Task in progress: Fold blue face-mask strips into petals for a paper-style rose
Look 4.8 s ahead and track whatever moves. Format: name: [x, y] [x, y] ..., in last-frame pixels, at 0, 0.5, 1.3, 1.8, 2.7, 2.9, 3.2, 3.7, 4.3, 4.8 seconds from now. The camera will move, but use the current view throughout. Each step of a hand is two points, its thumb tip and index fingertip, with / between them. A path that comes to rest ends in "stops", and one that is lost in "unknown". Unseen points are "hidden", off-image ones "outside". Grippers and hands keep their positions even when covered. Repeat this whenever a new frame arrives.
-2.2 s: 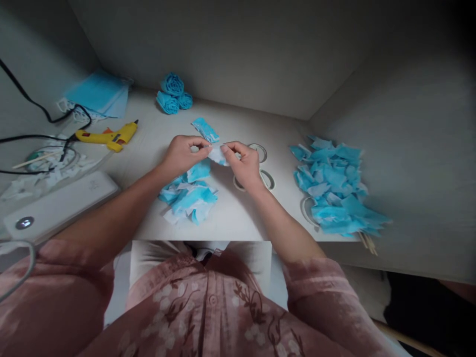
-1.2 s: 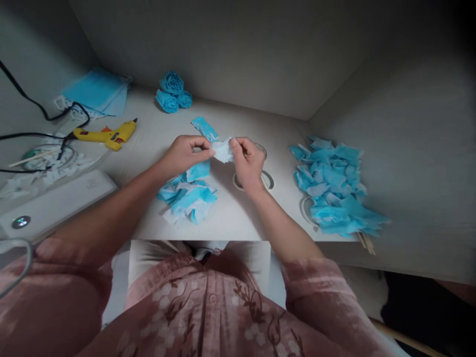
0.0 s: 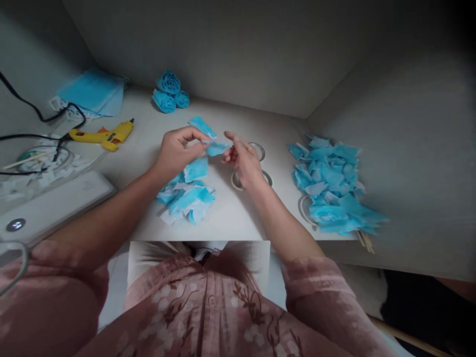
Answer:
blue-and-white square of face-mask fabric: [217, 148] [213, 150] [219, 144] [215, 134] [211, 135] [214, 140] [217, 142] [207, 147] [211, 148] [217, 149]
left hand: [210, 144]/[206, 146] [210, 141]/[202, 146] [212, 154]/[213, 134] [210, 145]/[207, 127] [206, 147]/[205, 121] [208, 152]/[210, 123] [205, 139]/[210, 124] [210, 142]/[204, 143] [208, 146]/[202, 129] [206, 137]/[209, 134]
right hand: [233, 130]/[222, 132] [221, 137]/[222, 151] [232, 133]/[227, 148] [218, 141]/[218, 150] [228, 139]/[219, 145] [226, 140]/[220, 149] [220, 144]/[223, 151] [213, 150]/[214, 153] [220, 143]/[220, 152] [224, 140]/[224, 137]

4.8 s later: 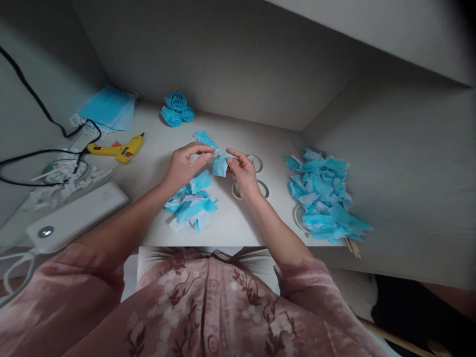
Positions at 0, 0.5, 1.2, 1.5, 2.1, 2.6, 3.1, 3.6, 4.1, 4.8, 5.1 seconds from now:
blue-and-white square of face-mask fabric: [220, 164] [209, 164] [214, 166] [213, 160] [212, 155] [209, 154] [212, 158] [215, 173] [223, 167] [221, 172] [219, 173]
left hand: [211, 155]/[214, 151] [212, 161]/[210, 139] [215, 167]/[217, 146] [214, 164]/[212, 159] [214, 159]/[211, 154] [211, 155]/[210, 150] [212, 154]/[211, 155] [219, 167]/[219, 164] [217, 167]/[214, 173] [219, 177]/[216, 177] [217, 168]/[217, 168]
right hand: [226, 156]/[226, 152] [226, 155]/[224, 143] [220, 161]/[223, 166] [228, 161]/[223, 152] [216, 169]/[214, 169] [228, 165]/[218, 156] [225, 166]/[217, 165] [219, 165]/[219, 165] [230, 156]/[231, 162] [227, 159]/[226, 164] [224, 162]/[224, 165]

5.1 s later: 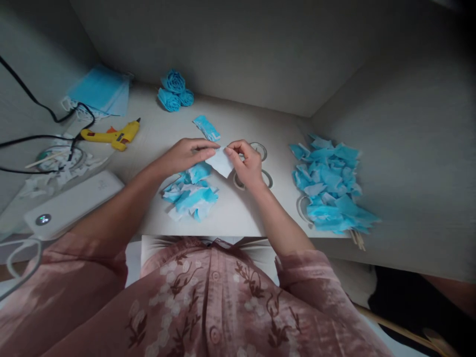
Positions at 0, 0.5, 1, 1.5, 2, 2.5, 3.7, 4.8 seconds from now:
blue-and-white square of face-mask fabric: [220, 162] [208, 141] [211, 143] [212, 143] [214, 142] [218, 147] [214, 143] [219, 146]
left hand: [217, 155]/[217, 156] [210, 142]/[207, 146] [213, 144]/[209, 147] [215, 141]/[211, 149] [214, 151]/[210, 143] [214, 156]/[213, 140] [215, 147]/[208, 155] [216, 146]/[209, 155]
right hand: [225, 149]/[225, 153] [232, 151]/[221, 137] [221, 154]/[219, 154] [222, 149]/[223, 149] [223, 149]/[225, 137] [218, 157]/[222, 130] [219, 158]/[215, 149] [221, 151]/[220, 135]

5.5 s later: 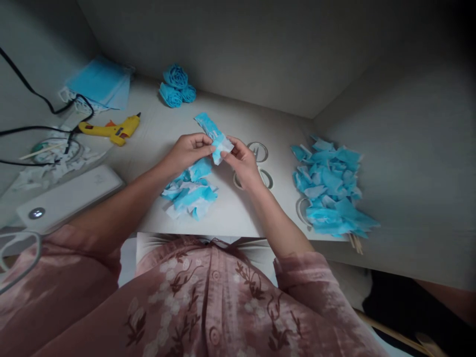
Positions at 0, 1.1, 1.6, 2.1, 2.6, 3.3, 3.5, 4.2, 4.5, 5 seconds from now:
blue-and-white square of face-mask fabric: [222, 149] [217, 157] [214, 157] [213, 157] [211, 150] [214, 151] [215, 152] [216, 151] [221, 151] [219, 156]
left hand: [219, 150]/[213, 151] [220, 152]/[211, 160] [218, 152]/[214, 156] [217, 152]/[213, 158] [210, 144]/[209, 147] [215, 144]/[213, 148] [216, 145]/[213, 149] [216, 145]/[214, 149] [217, 145]/[212, 153] [219, 149]/[214, 154]
right hand: [219, 150]/[220, 137] [225, 154]/[222, 154] [225, 156]/[221, 156] [223, 158]/[218, 159] [225, 148]/[221, 137] [217, 150]/[217, 154] [217, 150]/[217, 155] [214, 153]/[216, 156] [218, 151]/[223, 156] [218, 157]/[223, 161]

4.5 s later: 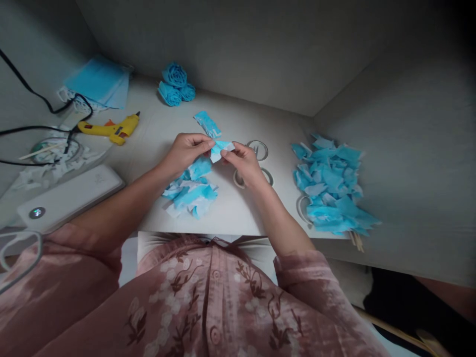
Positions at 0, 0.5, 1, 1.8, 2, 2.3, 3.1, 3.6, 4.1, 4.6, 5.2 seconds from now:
blue-and-white square of face-mask fabric: [221, 150] [219, 155] [218, 153] [220, 151] [220, 151] [219, 151] [222, 148] [219, 155] [214, 141] [215, 141] [217, 144]
left hand: [217, 143]/[212, 151] [219, 147]/[214, 153] [220, 145]/[210, 152] [219, 139]/[211, 156] [219, 143]/[210, 159] [216, 144]/[207, 158] [222, 157]/[213, 159] [220, 152]/[213, 155] [215, 143]/[206, 148] [219, 145]/[208, 149] [222, 146]/[210, 150]
right hand: [218, 149]/[223, 155] [218, 155]/[223, 160] [215, 151]/[221, 158] [218, 148]/[223, 158] [217, 149]/[221, 156] [218, 149]/[221, 156] [222, 143]/[224, 153] [216, 150]/[223, 158] [221, 153]/[213, 145] [218, 151]/[218, 152] [219, 146]/[224, 151]

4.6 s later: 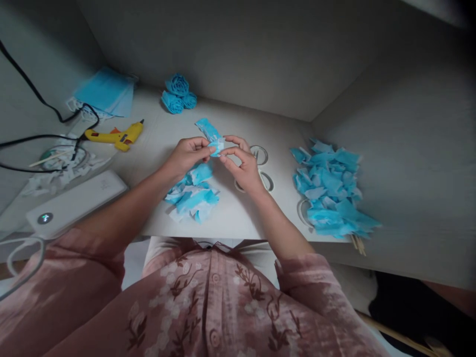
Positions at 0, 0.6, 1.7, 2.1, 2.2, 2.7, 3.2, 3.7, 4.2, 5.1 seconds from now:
blue-and-white square of face-mask fabric: [216, 147] [218, 150] [218, 155] [219, 159] [220, 157] [218, 160] [216, 156] stops
left hand: [220, 151]/[209, 155] [223, 152]/[211, 156] [222, 157]/[213, 159] [222, 161]/[214, 162] [221, 160]/[214, 161] [224, 162]/[213, 163] [219, 158]/[213, 159] stops
right hand: [219, 156]/[218, 158] [220, 152]/[225, 157] [221, 154]/[220, 146] [221, 153]/[223, 155] [227, 148]/[224, 148] [225, 153]/[224, 157] [222, 157]/[216, 156] [223, 159]/[215, 152] [226, 148]/[221, 157] [223, 151]/[225, 161]

